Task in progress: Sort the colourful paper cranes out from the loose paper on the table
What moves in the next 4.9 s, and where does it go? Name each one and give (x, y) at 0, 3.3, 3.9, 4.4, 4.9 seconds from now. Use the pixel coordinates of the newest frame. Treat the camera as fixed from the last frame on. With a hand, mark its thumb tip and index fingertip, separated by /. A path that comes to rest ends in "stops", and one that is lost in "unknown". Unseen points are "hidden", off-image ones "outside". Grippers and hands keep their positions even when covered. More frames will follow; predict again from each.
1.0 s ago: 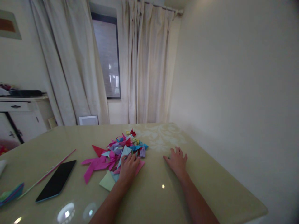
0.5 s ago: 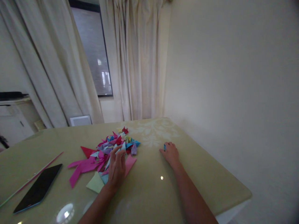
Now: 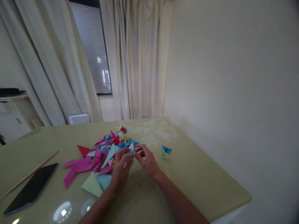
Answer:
light blue paper crane: (132, 149) (144, 147) (149, 145) (167, 138) (153, 145)
right hand: (135, 153)/(134, 148) (145, 145)/(147, 149) (149, 142)/(151, 145) (169, 138)/(169, 141) (155, 144)/(153, 144)

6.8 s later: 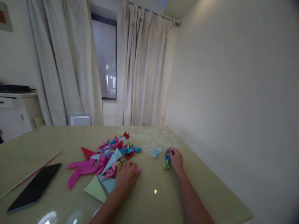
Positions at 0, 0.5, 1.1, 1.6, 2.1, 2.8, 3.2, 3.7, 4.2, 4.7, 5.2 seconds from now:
pink paper plane: (138, 170) (136, 169) (134, 164) (145, 158) (166, 192) (148, 166) (149, 165) (156, 162) (152, 175) (147, 190) (152, 190)
light blue paper plane: (108, 185) (108, 185) (108, 185) (108, 185) (108, 185) (117, 180) (118, 176) (147, 163) (146, 168) (156, 185) (159, 192)
light blue paper plane: (113, 160) (113, 160) (113, 160) (113, 160) (113, 160) (113, 160) (113, 160) (113, 160) (113, 160) (115, 155) (126, 152)
left hand: (137, 169)/(136, 166) (136, 170)/(139, 163) (134, 155)/(135, 154) (142, 163)/(144, 160) unknown
right hand: (170, 151)/(169, 151) (170, 148)/(170, 148) (136, 164)/(136, 161) (145, 156)/(146, 159) (172, 185)/(174, 188) (151, 163)/(155, 165) (152, 162)/(155, 164) (152, 162)/(153, 163) (151, 164)/(148, 169) (162, 176)/(166, 184) (166, 184)/(168, 192)

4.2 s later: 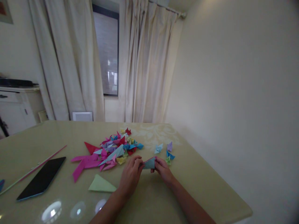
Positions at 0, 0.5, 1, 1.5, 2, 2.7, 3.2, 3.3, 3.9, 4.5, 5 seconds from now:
pink paper plane: (154, 171) (149, 185) (154, 185) hidden hidden (151, 177) (153, 174) (154, 174) (159, 172) hidden hidden
light blue paper plane: (149, 164) (159, 181) (162, 187) hidden hidden (156, 183) (159, 180) (159, 179) hidden hidden hidden
light blue paper plane: (115, 154) (118, 151) (128, 148) (164, 186) (163, 186) (157, 185) (158, 183) (158, 182) (155, 173) hidden hidden
light green paper plane: (101, 185) (101, 185) (101, 185) (101, 185) (101, 185) (113, 190) (110, 194) (98, 206) (168, 191) (159, 190) (156, 188)
left hand: (141, 165)/(142, 165) (116, 153)/(117, 149) (122, 156)/(125, 155) (161, 198)/(162, 173) (158, 194)/(159, 177) (111, 189)/(118, 183) (106, 195)/(109, 190) (104, 201)/(106, 195) (158, 177)/(154, 162) (150, 182)/(150, 182) (150, 186)/(153, 187)
right hand: (153, 160)/(150, 165) (164, 172)/(168, 180) (168, 180)/(170, 187) (167, 187)/(164, 180) (166, 184)/(163, 184) (160, 189)/(159, 191) (164, 186)/(162, 189) (164, 186)/(162, 189) (167, 191)/(163, 184) (159, 189)/(156, 182) (162, 186)/(157, 187)

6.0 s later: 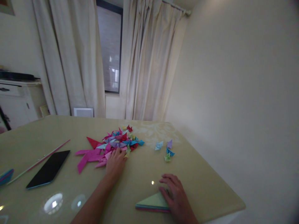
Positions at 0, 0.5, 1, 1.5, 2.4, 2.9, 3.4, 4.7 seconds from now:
dark blue origami boat: (170, 153) (166, 154) (162, 160) (163, 160) stops
green origami boat: (167, 158) (165, 160) (164, 165) (164, 166) (165, 168) stops
yellow origami boat: (133, 160) (145, 165) (157, 168) stops
green origami boat: (128, 151) (128, 151) (139, 155) (151, 159) (172, 150) (171, 153) (165, 155) (165, 155)
red origami boat: (134, 147) (134, 147) (134, 147) (134, 147) (134, 147) (139, 150) (148, 155) (173, 155)
left hand: (124, 156)/(125, 154) (142, 169)/(146, 163) (130, 152)/(132, 148) (145, 160)/(147, 163) (134, 155)/(135, 153) (134, 156)/(137, 150) (143, 156)/(146, 156) (128, 150)/(130, 147)
right hand: (162, 185)/(160, 181) (163, 154)/(162, 152) (157, 162)/(156, 155) (154, 165)/(152, 155) (170, 152)/(172, 148) (171, 153)/(171, 153) (171, 152)/(171, 150) (176, 155)/(175, 158)

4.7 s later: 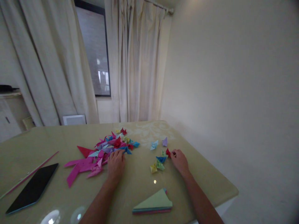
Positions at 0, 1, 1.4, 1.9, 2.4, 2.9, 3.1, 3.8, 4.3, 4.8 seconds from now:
red origami boat: (168, 153) (164, 158) (162, 160) stops
blue paper crane: (124, 150) (146, 150) (151, 153) stops
red origami boat: (130, 147) (130, 147) (131, 144) (145, 161) (143, 177) stops
blue origami boat: (135, 144) (135, 144) (135, 144) (135, 144) (138, 147) (143, 159) (145, 166) stops
lilac paper crane: (107, 149) (107, 149) (107, 149) (107, 149) (107, 149) (107, 149) (107, 149) (110, 152) (112, 153) (112, 149)
left hand: (122, 154)/(125, 151) (144, 146)/(147, 147) (128, 147)/(130, 146) (142, 159)/(146, 160) (136, 150)/(138, 147) (143, 164)/(144, 159) (144, 169)/(145, 163) (113, 147)/(115, 147) (108, 149)/(108, 152) (107, 149)/(108, 150)
right hand: (171, 152)/(171, 155) (160, 149)/(158, 149) (162, 145)/(160, 148) (164, 145)/(161, 148) (164, 144)/(161, 148) (161, 147)/(158, 153) (158, 151)/(158, 158) (156, 154)/(154, 162) (160, 149)/(156, 155) (160, 150)/(156, 154)

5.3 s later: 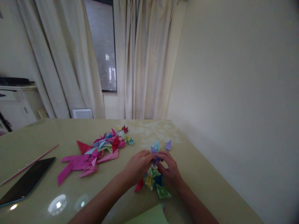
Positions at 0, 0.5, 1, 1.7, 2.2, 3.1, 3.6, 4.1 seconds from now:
lilac paper crane: (156, 156) (168, 151) (167, 152) (168, 149) (168, 149) (166, 153) (166, 157) (167, 158)
magenta origami boat: (121, 144) (127, 146) (133, 147) (153, 151) (169, 154) (172, 172) stops
red paper crane: (115, 144) (115, 144) (115, 144) (115, 144) (123, 145) (146, 153) (148, 153) (148, 153)
light blue origami boat: (131, 142) (131, 142) (131, 142) (131, 142) (131, 142) (131, 142) (133, 143) (152, 157)
left hand: (152, 161)/(155, 162) (124, 147)/(126, 141) (132, 149)/(135, 144) (156, 165)/(163, 157) (119, 148)/(123, 144) (149, 164)/(148, 151) (131, 145)/(132, 145) (147, 157)/(147, 160)
right hand: (158, 162)/(155, 156) (167, 151)/(166, 150) (171, 154)/(169, 147) (158, 160)/(160, 165) (171, 152)/(173, 158) (165, 149)/(166, 141) (165, 150)/(167, 141) (169, 149)/(169, 142)

